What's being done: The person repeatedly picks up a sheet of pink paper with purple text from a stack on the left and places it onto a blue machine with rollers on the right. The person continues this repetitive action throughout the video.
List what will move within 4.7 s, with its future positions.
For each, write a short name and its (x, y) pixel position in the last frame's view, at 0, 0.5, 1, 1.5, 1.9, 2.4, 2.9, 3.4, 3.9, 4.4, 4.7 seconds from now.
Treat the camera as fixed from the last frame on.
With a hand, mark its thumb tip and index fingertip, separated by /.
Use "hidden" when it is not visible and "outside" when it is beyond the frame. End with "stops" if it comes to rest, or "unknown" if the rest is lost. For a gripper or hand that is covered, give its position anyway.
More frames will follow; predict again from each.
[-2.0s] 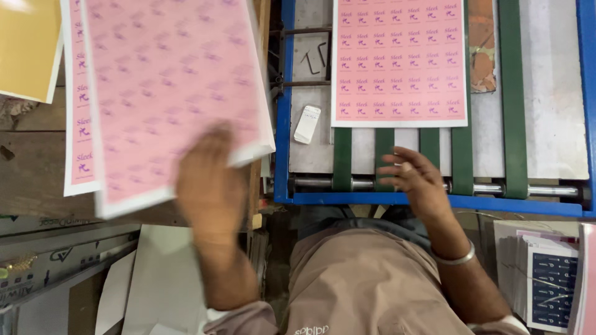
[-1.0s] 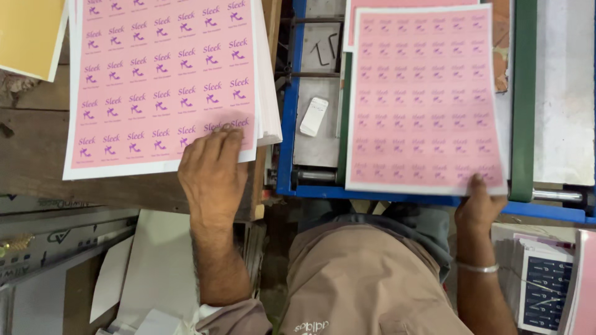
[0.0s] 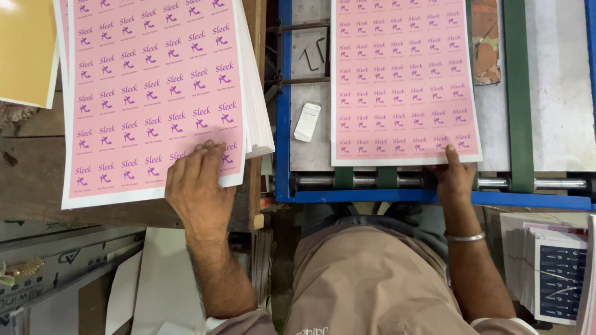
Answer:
pink printed sheet: (403, 74) (400, 51) (400, 51) (400, 51) (400, 51) hidden hidden hidden hidden hidden hidden
pink printed sheet: (154, 93) (145, 92) (234, 118) (418, 74) (401, 116) (407, 89) (396, 52) stops
pink printed sheet: hidden (151, 95) (151, 95) (151, 95) (151, 95) (151, 95) (153, 93) (134, 100) (259, 100) (421, 77) (401, 106)
left hand: (228, 160)/(220, 142) (183, 165)/(180, 138) (342, 208)/(324, 166) (233, 151)/(220, 128) (232, 162)/(224, 145) (236, 169)/(226, 146) (233, 173)/(216, 147) (177, 173)/(169, 144) (306, 204)/(285, 167) (228, 161)/(224, 142) (225, 159)/(220, 137)
right hand: (449, 148)/(453, 143) (431, 165)/(426, 156) (362, 152)/(353, 137) (487, 142)/(497, 135) (463, 196)/(469, 186) (459, 157)/(470, 151) (453, 149)/(448, 145) (399, 157)/(389, 145) (396, 141)/(391, 130) (479, 150)/(489, 142) (460, 188)/(465, 178)

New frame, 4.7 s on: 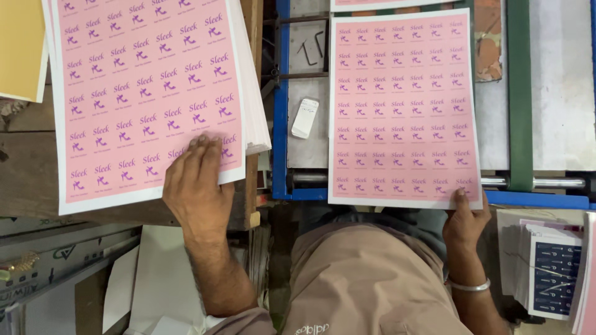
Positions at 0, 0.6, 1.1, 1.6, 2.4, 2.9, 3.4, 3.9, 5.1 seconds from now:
pink printed sheet: (402, 107) (404, 69) (402, 40) (402, 40) (402, 40) hidden hidden hidden hidden
pink printed sheet: (149, 93) (149, 93) (145, 90) (226, 102) (415, 96) (406, 83) (403, 58) (404, 41) (404, 41)
pink printed sheet: hidden hidden (145, 92) (145, 92) (145, 92) (145, 92) (144, 89) (134, 94) (408, 108)
left hand: (222, 161)/(217, 140) (226, 167)/(218, 144) (201, 176)/(204, 150) (349, 202)/(332, 161) (226, 157)/(221, 144) (227, 166)/(221, 147) (229, 174)/(216, 150) (173, 167)/(170, 142) (225, 162)/(223, 145)
right hand: (461, 189)/(466, 179) (459, 131)/(466, 133) (441, 150)/(436, 143) (345, 166)/(335, 144) (473, 175)/(478, 166) (459, 159)/(463, 153) (451, 139)/(445, 137) (404, 153)/(394, 141) (465, 187)/(472, 177)

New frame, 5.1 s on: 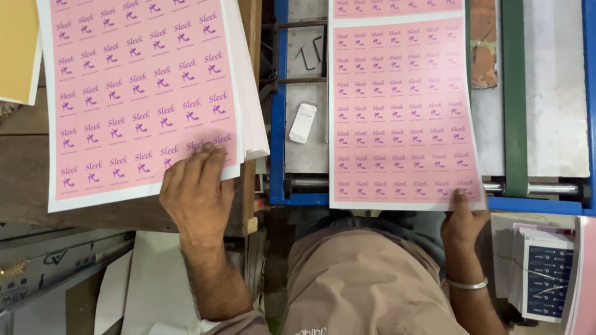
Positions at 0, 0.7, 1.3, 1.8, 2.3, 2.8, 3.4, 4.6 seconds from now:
pink printed sheet: (402, 114) (401, 71) (388, 48) (388, 48) (388, 48) hidden hidden hidden
pink printed sheet: (140, 93) (140, 93) (123, 101) (167, 101) (365, 76) (401, 102) (399, 65) (450, 7)
pink printed sheet: hidden hidden (147, 103) (147, 103) (147, 103) (147, 103) (147, 103) (378, 70)
left hand: (221, 168)/(219, 151) (231, 181)/(219, 155) (166, 167)/(157, 147) (238, 166)/(226, 125) (246, 171)/(226, 143) (223, 162)/(212, 142) (227, 171)/(215, 149) (231, 158)/(208, 126)
right hand: (458, 190)/(465, 180) (448, 142)/(447, 137) (404, 154)/(397, 144) (348, 166)/(333, 146) (441, 118)/(446, 105) (457, 180)/(464, 171) (444, 134)/(441, 132) (453, 121)/(463, 112)

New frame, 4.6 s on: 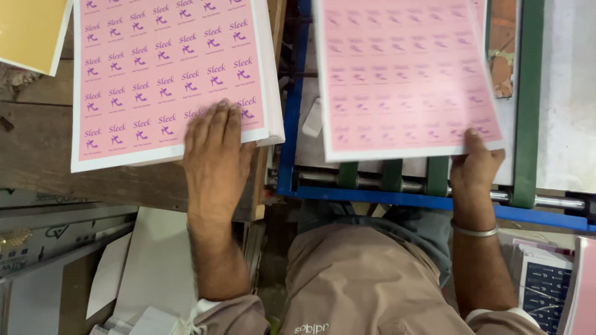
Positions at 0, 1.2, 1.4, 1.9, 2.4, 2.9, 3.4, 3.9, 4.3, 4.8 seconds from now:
pink printed sheet: (405, 70) (424, 73) (426, 65) (440, 36) (440, 36) (440, 36) hidden hidden hidden hidden
pink printed sheet: (168, 74) (168, 74) (179, 69) (158, 64) (301, 82) (438, 83) (425, 96) (428, 70) (437, 44) (437, 44)
pink printed sheet: hidden hidden hidden (179, 72) (179, 72) (179, 72) (179, 72) (179, 72) (169, 67) (281, 90)
left hand: (253, 141)/(235, 106) (252, 162)/(240, 127) (241, 160)/(234, 128) (188, 125)/(183, 109) (328, 192)/(312, 156) (246, 148)/(244, 128) (243, 150)/(239, 128) (242, 157)/(238, 132) (198, 144)/(197, 121) (348, 193)/(334, 149)
right hand: (471, 129)/(482, 122) (460, 144)/(467, 146) (456, 145)/(451, 143) (422, 151)/(415, 140) (412, 136)/(410, 120) (485, 165)/(491, 157) (466, 181)/(467, 175) (456, 151)/(447, 149) (440, 164)/(438, 155) (395, 144)/(387, 128)

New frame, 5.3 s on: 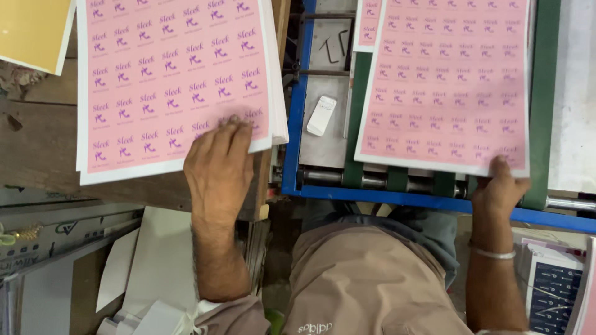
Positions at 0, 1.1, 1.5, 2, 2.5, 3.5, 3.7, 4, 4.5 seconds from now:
pink printed sheet: (447, 79) (430, 73) (441, 56) (441, 56) (441, 56) hidden hidden hidden hidden
pink printed sheet: (175, 79) (175, 79) (170, 78) (269, 95) (447, 76) (432, 83) (434, 74) (438, 57) (438, 57)
pink printed sheet: hidden hidden (174, 69) (174, 69) (174, 69) (174, 69) (174, 69) (161, 68) (276, 98)
left hand: (245, 146)/(245, 125) (248, 152)/(240, 133) (217, 161)/(222, 138) (368, 208)/(355, 164) (242, 149)/(237, 121) (238, 155)/(238, 131) (244, 160)/(239, 131) (199, 146)/(195, 123) (379, 212)/(373, 167)
right hand: (500, 156)/(509, 149) (468, 150)/(472, 147) (455, 164)/(452, 156) (357, 181)/(359, 162) (492, 158)/(506, 153) (468, 159)/(475, 157) (466, 158)/(460, 155) (455, 172)/(451, 166) (383, 164)/(377, 138)

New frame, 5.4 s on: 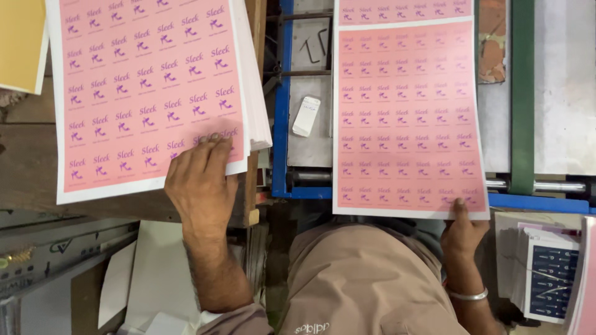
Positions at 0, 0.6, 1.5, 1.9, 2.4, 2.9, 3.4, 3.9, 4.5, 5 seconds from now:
pink printed sheet: (408, 119) (409, 85) (409, 46) (409, 46) hidden hidden hidden hidden hidden hidden
pink printed sheet: (149, 88) (149, 88) (137, 89) (236, 107) (413, 78) (408, 98) (406, 76) (430, 48) stops
pink printed sheet: hidden hidden (144, 88) (144, 88) (144, 88) (144, 88) (144, 88) (144, 88) (169, 89) (378, 78)
left hand: (226, 158)/(226, 139) (222, 162)/(225, 141) (178, 152)/(177, 132) (348, 196)/(339, 160) (222, 159)/(216, 133) (221, 160)/(219, 141) (217, 164)/(216, 144) (218, 166)/(215, 144) (240, 167)/(234, 141) (274, 176)/(256, 147)
right hand: (460, 200)/(465, 192) (453, 159)/(460, 152) (434, 160)/(415, 155) (356, 166)/(344, 144) (483, 145)/(489, 139) (462, 184)/(471, 173) (456, 138)/(459, 135) (444, 174)/(438, 167) (379, 172)/(362, 152) (459, 126)/(469, 125)

